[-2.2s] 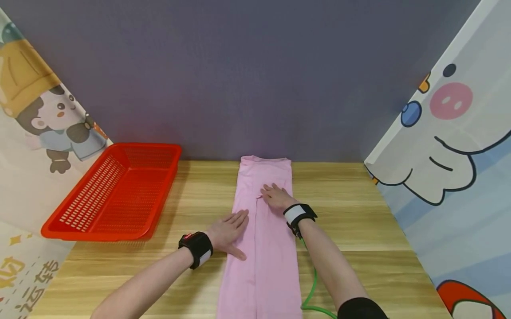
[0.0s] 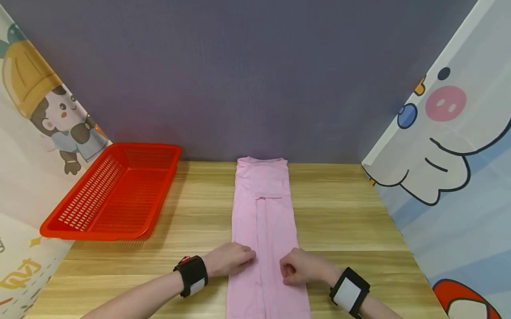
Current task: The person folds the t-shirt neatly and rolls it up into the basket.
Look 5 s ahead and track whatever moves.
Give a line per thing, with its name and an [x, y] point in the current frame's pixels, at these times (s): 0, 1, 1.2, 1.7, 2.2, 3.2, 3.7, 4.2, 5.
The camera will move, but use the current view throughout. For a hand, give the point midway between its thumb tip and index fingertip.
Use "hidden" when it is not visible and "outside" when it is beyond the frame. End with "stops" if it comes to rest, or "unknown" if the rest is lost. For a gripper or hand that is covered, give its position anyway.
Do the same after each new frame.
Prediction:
left hand: [252, 266] [253, 313] [253, 312] [253, 295] [256, 293] [255, 290] [251, 289] [250, 295] [256, 294]
right hand: [288, 283] [292, 317] [292, 316] [291, 302] [287, 299] [278, 297] [282, 294] [276, 291] [279, 291]

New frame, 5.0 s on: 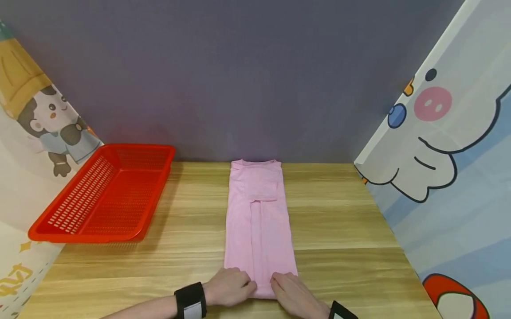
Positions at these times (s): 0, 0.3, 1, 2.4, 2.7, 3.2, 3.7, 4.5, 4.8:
left hand: [251, 294] [255, 306] [252, 299] [254, 291] [254, 292] [257, 296] [254, 290] [251, 286] [249, 286]

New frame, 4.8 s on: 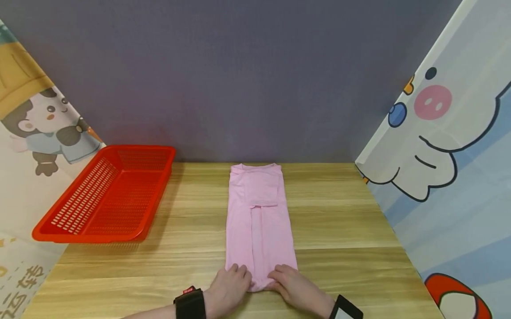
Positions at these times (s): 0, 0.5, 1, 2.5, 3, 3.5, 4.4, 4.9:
right hand: [269, 288] [277, 286] [279, 285] [277, 280] [274, 281] [274, 283] [274, 279] [273, 277]

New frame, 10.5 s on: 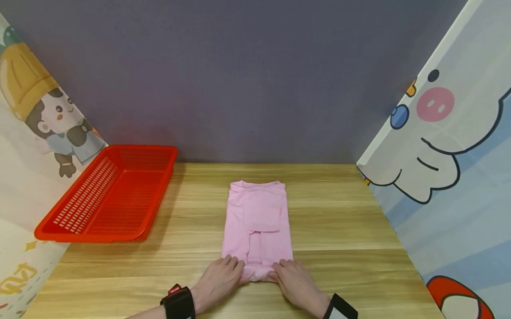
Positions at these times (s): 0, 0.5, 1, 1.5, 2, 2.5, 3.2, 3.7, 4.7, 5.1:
left hand: [244, 276] [244, 272] [244, 272] [250, 276] [249, 273] [248, 271] [249, 266] [249, 262] [249, 257] [249, 254]
right hand: [275, 279] [272, 273] [274, 272] [273, 272] [271, 271] [269, 274] [270, 266] [271, 265] [270, 256] [269, 258]

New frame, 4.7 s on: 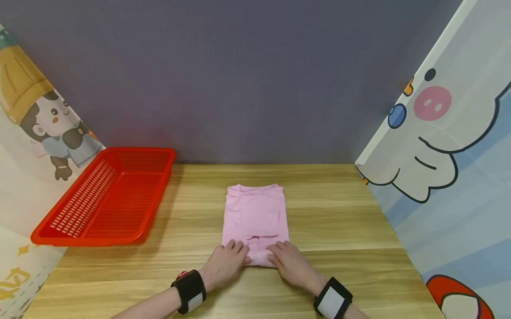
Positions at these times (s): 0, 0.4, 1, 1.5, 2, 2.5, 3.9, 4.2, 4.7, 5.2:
pink t-shirt: [255, 226] [256, 225] [256, 224] [256, 223] [255, 221] [255, 220] [255, 216] stops
left hand: [248, 259] [248, 255] [250, 254] [248, 254] [248, 251] [248, 249] [248, 242] [248, 241] stops
right hand: [270, 258] [269, 259] [271, 256] [271, 251] [268, 251] [267, 251] [268, 244] [267, 244] [268, 243] [267, 239]

